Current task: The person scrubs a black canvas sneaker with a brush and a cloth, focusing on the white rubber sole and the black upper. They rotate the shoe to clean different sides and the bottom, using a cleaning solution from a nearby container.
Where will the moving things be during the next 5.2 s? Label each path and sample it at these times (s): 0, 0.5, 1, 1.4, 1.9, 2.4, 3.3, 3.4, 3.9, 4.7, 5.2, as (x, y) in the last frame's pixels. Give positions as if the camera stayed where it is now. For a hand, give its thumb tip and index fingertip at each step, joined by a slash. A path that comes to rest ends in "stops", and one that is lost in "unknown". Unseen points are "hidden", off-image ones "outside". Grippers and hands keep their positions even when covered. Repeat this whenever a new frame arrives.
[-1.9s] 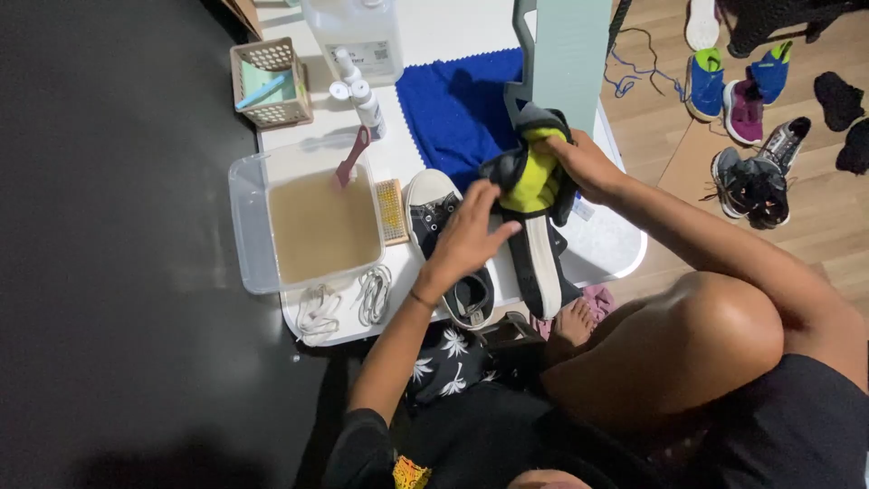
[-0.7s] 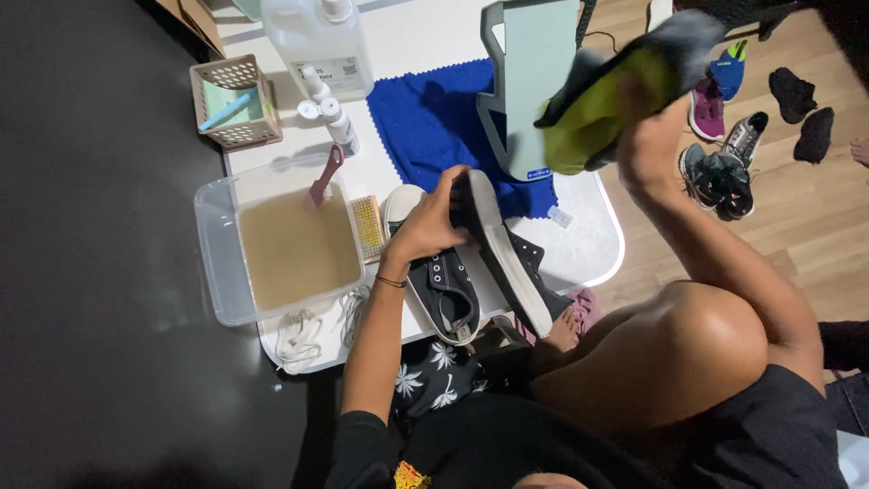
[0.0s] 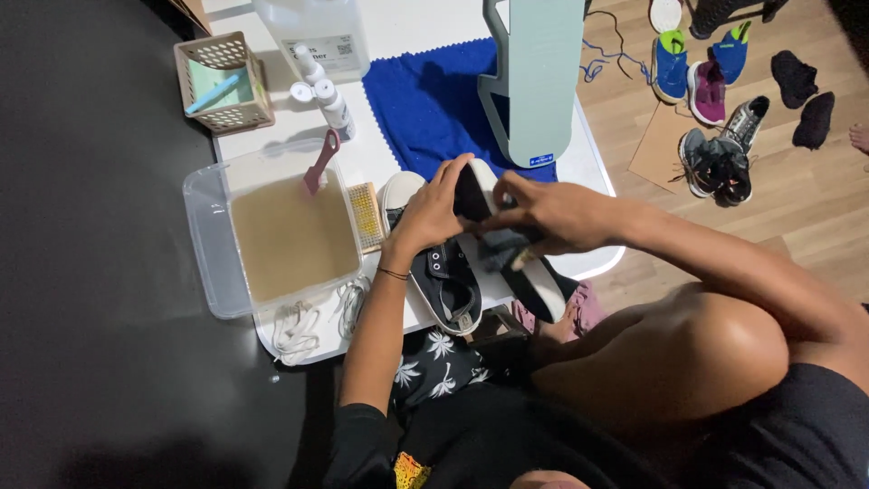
black canvas sneaker with white sole: (511, 242) (508, 243) (519, 250) (505, 235) (518, 245) (508, 239) (524, 239) (535, 243) (526, 236) (508, 227) (496, 225)
grey and lime-yellow cloth: (508, 242) (535, 185) (490, 189) (569, 263) (518, 216) (589, 279) (570, 239) (579, 238) (577, 174) (535, 196) (535, 188)
left hand: (467, 224)/(472, 153) (465, 226)/(472, 149) (480, 230)/(470, 155) (469, 224)/(469, 151) (478, 223)/(487, 154) (476, 228)/(483, 158) (501, 265)/(534, 203) (503, 271)/(537, 204) (509, 270)/(490, 190) (499, 251)/(484, 183) (485, 253)/(477, 176)
right hand: (528, 253)/(486, 227) (513, 170)/(520, 128) (515, 210)/(497, 193) (594, 281)/(573, 282) (533, 233)/(502, 202) (607, 291)/(582, 289) (554, 225)/(536, 215) (562, 214)/(541, 212) (588, 185)/(568, 149) (526, 251)/(532, 254) (531, 248)/(522, 249)

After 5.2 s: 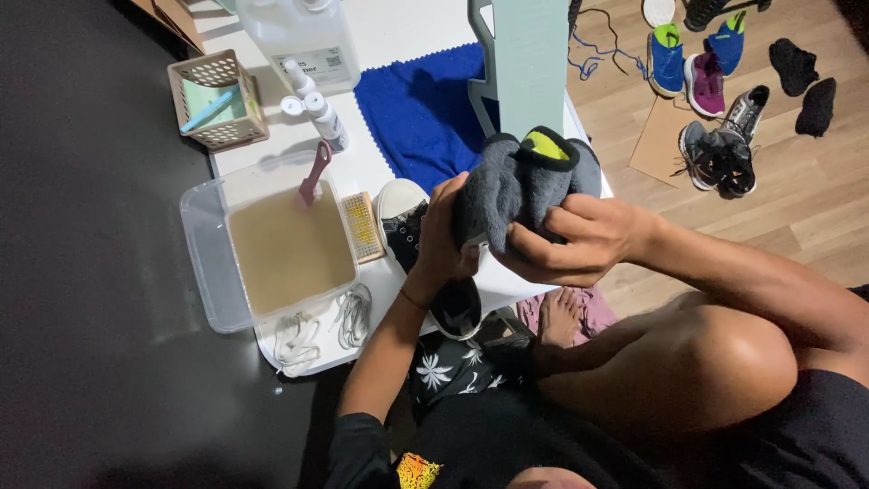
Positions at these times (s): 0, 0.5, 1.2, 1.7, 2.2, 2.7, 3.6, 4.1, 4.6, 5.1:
black canvas sneaker with white sole: (489, 225) (436, 168) (463, 186) (440, 164) (494, 153) (523, 244) (484, 205) (486, 213) (503, 231) (471, 215)
grey and lime-yellow cloth: (524, 187) (504, 209) (572, 244) (518, 191) (583, 171) (576, 241) (530, 181) (521, 179) (551, 198) (536, 189)
left hand: (478, 254)/(469, 178) (438, 213)/(418, 161) (461, 221)/(425, 189) (411, 179)/(453, 161) (443, 194)/(479, 191) (543, 273)/(503, 198) (506, 237)/(442, 157) (502, 241)/(454, 164) (498, 273)/(485, 177) (436, 206)/(478, 191)
right hand: (522, 248)/(514, 249) (507, 250)/(500, 238) (559, 218)/(526, 200) (523, 234)/(492, 174) (549, 181)/(550, 104) (553, 242)/(530, 181) (514, 200)/(520, 132) (519, 192)/(505, 165) (533, 132)/(507, 143) (515, 171)/(518, 145)

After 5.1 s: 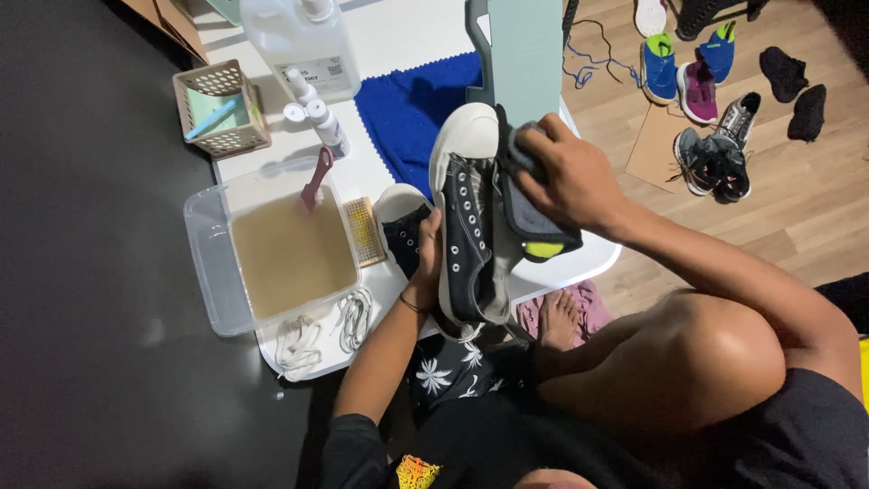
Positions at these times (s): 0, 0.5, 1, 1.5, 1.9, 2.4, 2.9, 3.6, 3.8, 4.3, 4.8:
black canvas sneaker with white sole: (471, 217) (479, 216) (480, 234) (479, 232) (477, 225) (458, 209) (450, 203) (487, 229) (493, 226) (497, 227) (483, 223)
grey and lime-yellow cloth: (535, 190) (550, 121) (504, 141) (514, 144) (568, 117) (530, 206) (562, 292) (556, 147) (552, 135) (484, 155) (480, 164)
left hand: (437, 209)/(478, 193) (440, 196)/(496, 184) (446, 203)/(492, 192) (438, 191)/(498, 190) (431, 203)/(498, 179) (422, 177)/(492, 182) (404, 173)/(479, 165) (463, 227)/(501, 186) (468, 219)/(492, 167) (465, 201)/(449, 157) (460, 196)/(451, 162)
right hand: (514, 172)/(517, 147) (538, 139)/(537, 103) (521, 176)/(499, 151) (527, 175)/(518, 144) (563, 113)/(563, 78) (513, 207)/(500, 177) (511, 291)/(498, 279) (547, 144)/(545, 87) (532, 152)/(533, 96) (502, 204)/(477, 184) (491, 226)/(469, 213)

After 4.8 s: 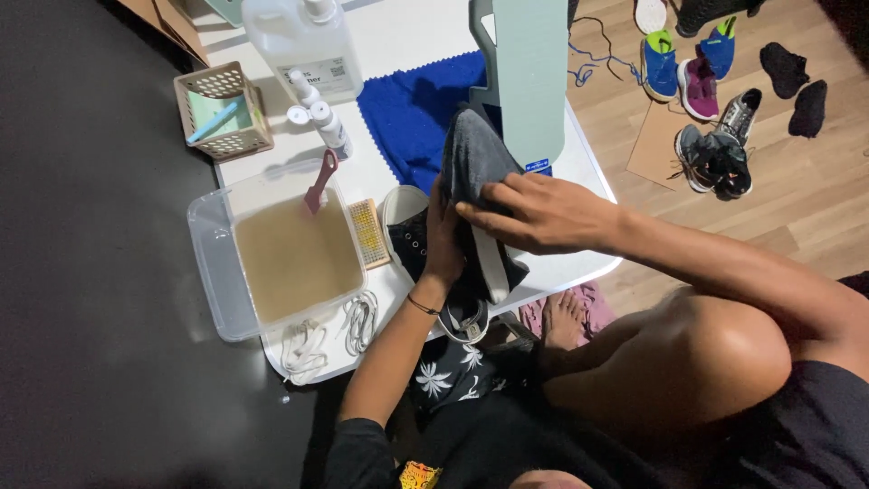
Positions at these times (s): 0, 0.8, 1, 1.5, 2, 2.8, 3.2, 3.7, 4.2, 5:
black canvas sneaker with white sole: (483, 224) (476, 211) (474, 215) (464, 206) (461, 202) (461, 204) (483, 211) (459, 203) (441, 197) (472, 190)
grey and lime-yellow cloth: (481, 166) (519, 144) (492, 177) (488, 214) (545, 296) (587, 180) (561, 161) (523, 241) (568, 302) (538, 199)
left hand: (460, 198)/(452, 164) (446, 190)/(458, 167) (444, 183)/(454, 163) (428, 180)/(446, 173) (421, 181)/(437, 172) (427, 186)/(477, 158) (457, 201)/(472, 166) (437, 179)/(451, 169) (439, 194)/(424, 166) (429, 188)/(452, 173)
right hand: (492, 228)/(470, 214) (537, 160)/(509, 117) (493, 188)/(473, 148) (496, 228)/(458, 221) (543, 303)/(513, 315) (578, 186)/(566, 128) (546, 151)/(546, 104) (510, 253)/(485, 220) (553, 312)/(520, 305) (512, 178)/(502, 146)

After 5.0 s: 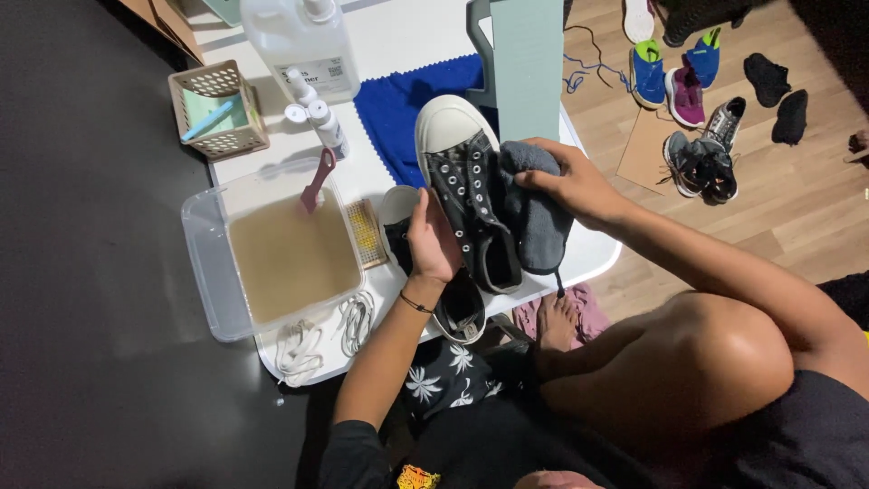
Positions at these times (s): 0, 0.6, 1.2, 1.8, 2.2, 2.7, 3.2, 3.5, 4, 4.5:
black canvas sneaker with white sole: (468, 194) (477, 205) (489, 214) (480, 211) (465, 198) (458, 200) (447, 213) (449, 218) (466, 219) (464, 227)
grey and lime-yellow cloth: (535, 204) (545, 184) (554, 168) (526, 212) (544, 256) (619, 265) (571, 266) (553, 220) (552, 169) (518, 192)
left hand: (425, 193)/(448, 178) (448, 212)/(467, 187) (489, 235)/(469, 174) (470, 208)/(446, 171) (456, 197)/(434, 170) (417, 185)/(432, 172) (395, 188)/(434, 162) (407, 185)/(466, 162) (451, 213)/(460, 180) (420, 186)/(489, 182)
right hand: (508, 182)/(499, 150) (516, 165)/(523, 125) (552, 137)/(541, 89) (520, 218)/(492, 183) (530, 261)/(508, 253) (581, 259)/(558, 256) (546, 259)/(512, 232) (541, 213)/(526, 167) (546, 161)/(549, 106) (530, 197)/(501, 170)

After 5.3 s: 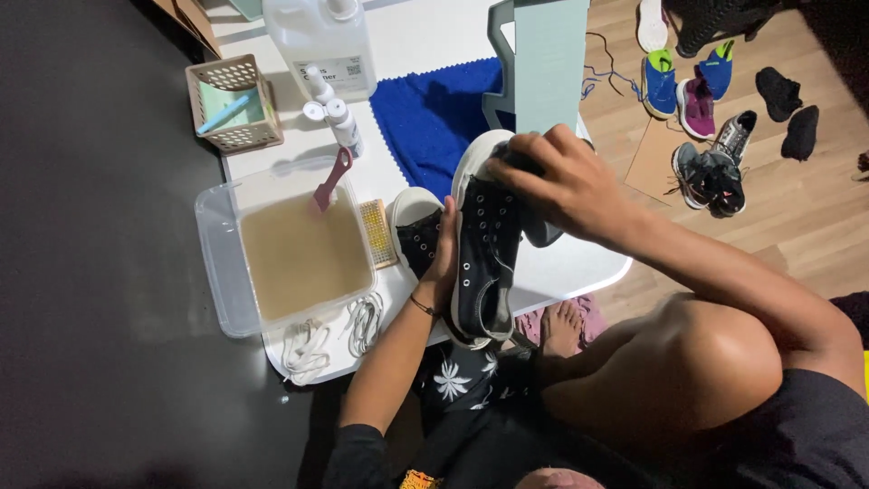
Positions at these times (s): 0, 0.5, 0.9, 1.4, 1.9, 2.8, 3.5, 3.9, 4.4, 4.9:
black canvas sneaker with white sole: (486, 236) (482, 237) (471, 235) (481, 245) (495, 251) (489, 214) (507, 210) (496, 233) (483, 240) (485, 245)
grey and lime-yellow cloth: (530, 187) (533, 177) (549, 227) (558, 234) (534, 166) (560, 268) (590, 275) (577, 286) (534, 159) (498, 184)
left hand: (433, 194)/(494, 188) (434, 193)/(490, 187) (430, 194)/(483, 189) (436, 195)/(486, 189) (457, 207)/(500, 200) (457, 191)/(453, 173) (454, 201)/(457, 170) (459, 205)/(474, 178) (422, 191)/(458, 178) (423, 189)/(466, 179)
right hand: (514, 184)/(491, 167) (517, 180)/(501, 173) (550, 209)/(528, 205) (573, 211)/(563, 189) (523, 169)/(526, 109) (564, 277)/(543, 279) (567, 248)/(562, 238) (547, 265)/(546, 256) (553, 171)/(533, 126) (513, 237)/(478, 219)

